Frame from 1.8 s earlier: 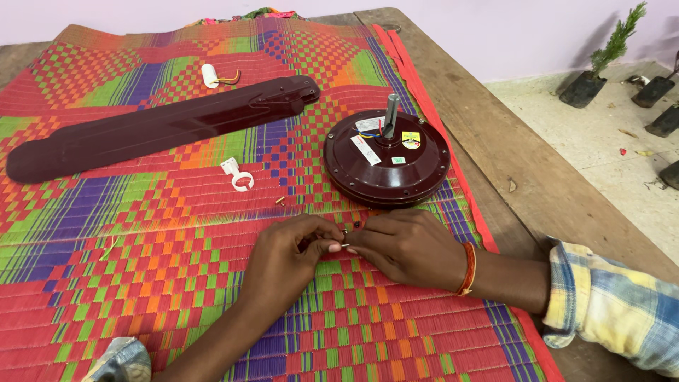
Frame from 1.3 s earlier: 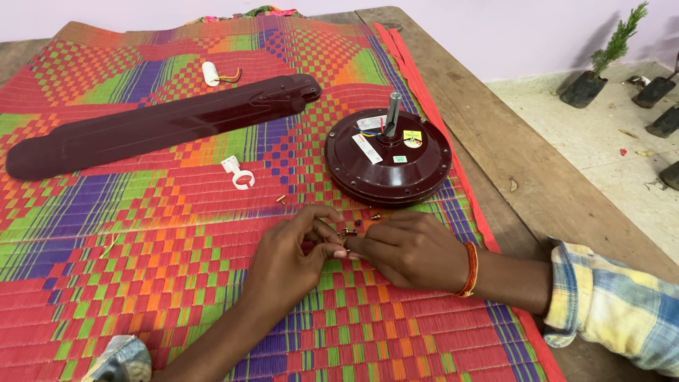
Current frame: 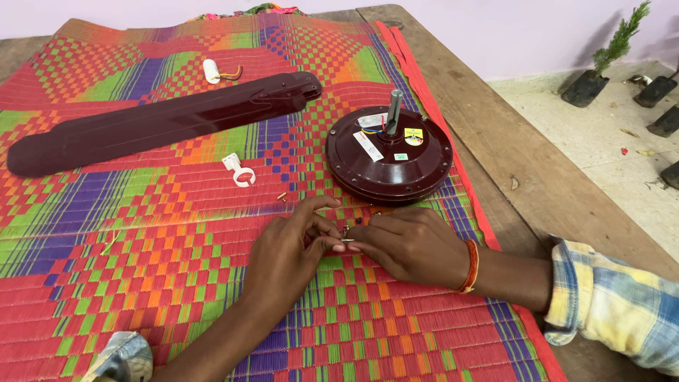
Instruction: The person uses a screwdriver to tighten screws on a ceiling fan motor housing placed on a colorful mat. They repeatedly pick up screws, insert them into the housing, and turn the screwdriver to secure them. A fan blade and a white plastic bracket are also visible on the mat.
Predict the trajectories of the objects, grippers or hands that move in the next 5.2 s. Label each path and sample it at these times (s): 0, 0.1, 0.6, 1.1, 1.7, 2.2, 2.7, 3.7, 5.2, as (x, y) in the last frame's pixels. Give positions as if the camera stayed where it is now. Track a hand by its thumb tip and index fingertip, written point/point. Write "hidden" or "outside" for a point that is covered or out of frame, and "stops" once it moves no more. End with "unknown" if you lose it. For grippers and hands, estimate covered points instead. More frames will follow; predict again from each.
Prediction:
small brass screw: hidden hidden (342, 243) hidden hidden hidden hidden hidden (284, 208)
left hand: (336, 239)/(336, 199) (334, 239)/(335, 200) (334, 239)/(340, 213) (324, 262)/(353, 225) (337, 251)/(351, 222) (338, 248)/(350, 226) (236, 181)/(241, 173) (318, 235)/(323, 225) (320, 237)/(331, 231)
right hand: (358, 253)/(355, 236) (357, 252)/(357, 237) (363, 254)/(354, 238) (366, 257)/(366, 243) (365, 256)/(360, 243) (369, 256)/(358, 245) (361, 261)/(356, 248) (359, 243)/(360, 232) (360, 243)/(366, 239)

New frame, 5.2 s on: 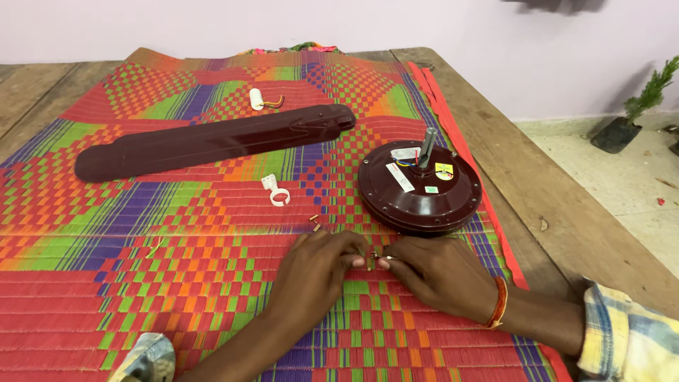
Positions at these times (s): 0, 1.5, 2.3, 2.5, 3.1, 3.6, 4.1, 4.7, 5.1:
small brass screw: (375, 257) (367, 253) (371, 259) (369, 259) (364, 254) (366, 256) (365, 259) (340, 242) (324, 231)
left hand: (349, 255)/(359, 250) (364, 252)/(367, 249) (369, 260)/(371, 255) (368, 261)/(370, 253) (363, 261)/(370, 252) (362, 258)/(369, 251) (362, 260)/(368, 255) (292, 218)/(298, 207) (301, 221)/(307, 214)

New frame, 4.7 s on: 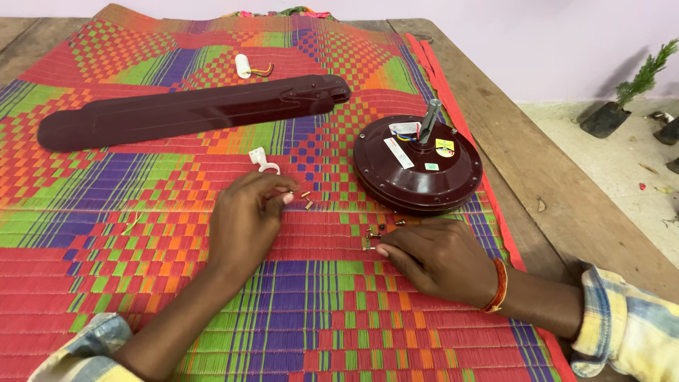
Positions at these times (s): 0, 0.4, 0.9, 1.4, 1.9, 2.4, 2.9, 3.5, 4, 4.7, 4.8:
small thin screwdriver: (373, 248) (373, 247) (378, 242) (376, 246) (377, 243) (375, 240) (375, 240) (376, 243) (381, 244) stops
small brass screw: (337, 224) (320, 213) (299, 198) stops
small brass screw: (364, 247) (364, 247) (361, 242) (358, 237) (355, 233) (363, 238) (365, 239) (365, 243) (366, 240) stops
left hand: (285, 198)/(291, 186) (294, 201)/(301, 194) (352, 258)/(364, 252) (351, 244)/(354, 241) (353, 229)/(362, 229) (361, 236)/(368, 236) (357, 236)/(366, 236) (361, 241)/(369, 239) (364, 244)/(366, 237) stops

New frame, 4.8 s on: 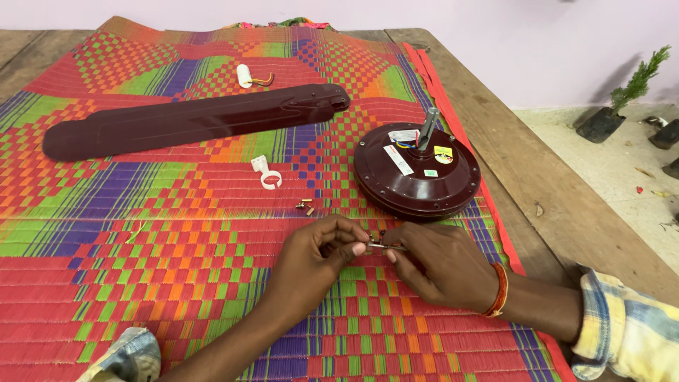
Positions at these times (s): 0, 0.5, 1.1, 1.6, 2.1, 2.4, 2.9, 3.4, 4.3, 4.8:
left hand: (365, 248)/(366, 241) (366, 250)/(364, 245) (358, 254)/(358, 254) (359, 251)/(361, 252) (359, 254)/(361, 255) (360, 255)/(361, 256) (363, 256)/(362, 252) (365, 257)/(366, 251) (365, 252)/(364, 252) (364, 257)/(367, 257)

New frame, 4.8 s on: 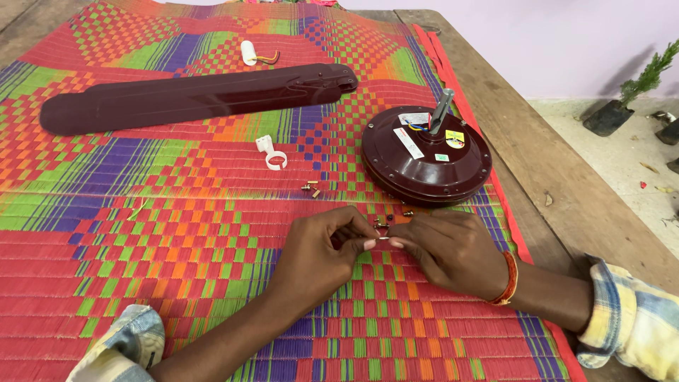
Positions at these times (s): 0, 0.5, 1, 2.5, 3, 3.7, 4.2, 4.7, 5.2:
small thin screwdriver: (385, 238) (383, 237) (384, 240) hidden hidden (387, 237) (384, 237) (384, 232) (388, 221)
left hand: (370, 241)/(374, 241) (370, 238)/(373, 236) (372, 243)/(372, 242) (371, 245)/(380, 225) (365, 240)/(370, 227) (369, 229)/(371, 226) (378, 234)/(373, 231) (378, 235)/(375, 225) (377, 237)/(381, 218)
right hand: (400, 245)/(396, 231) (394, 246)/(393, 234) (397, 251)/(394, 239) (396, 283)/(411, 279) (392, 288)/(405, 282) (395, 238)/(406, 237) (391, 244)/(393, 234) (391, 239)/(391, 232) (394, 229)/(398, 221)

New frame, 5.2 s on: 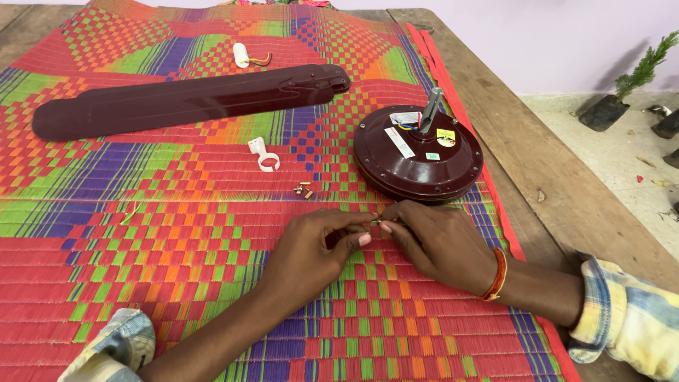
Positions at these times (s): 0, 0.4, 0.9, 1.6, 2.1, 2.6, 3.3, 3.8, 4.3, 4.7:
small thin screwdriver: (380, 222) (383, 225) (384, 232) (385, 235) (384, 234) (384, 235) (382, 213) (392, 215) (387, 218) (384, 225)
small brass screw: hidden (349, 224) (338, 227) (337, 234) (322, 226) (336, 216) (355, 203) (368, 211) (371, 218) (372, 221)
left hand: (369, 237)/(373, 218) (340, 224)/(359, 223) (367, 233)/(364, 220) (373, 244)/(363, 233) (356, 227)/(356, 225) (299, 189)/(314, 157) (354, 206)/(357, 197) (368, 221)/(379, 201) (372, 228)/(379, 211) (374, 231)/(378, 216)
right hand: (386, 229)/(390, 221) (383, 237)/(386, 224) (382, 244)/(381, 229) (382, 247)/(383, 232) (380, 247)/(386, 232) (381, 248)/(386, 236) (393, 220)/(386, 226) (405, 224)/(397, 234) (401, 225)/(387, 234) (398, 229)/(391, 238)

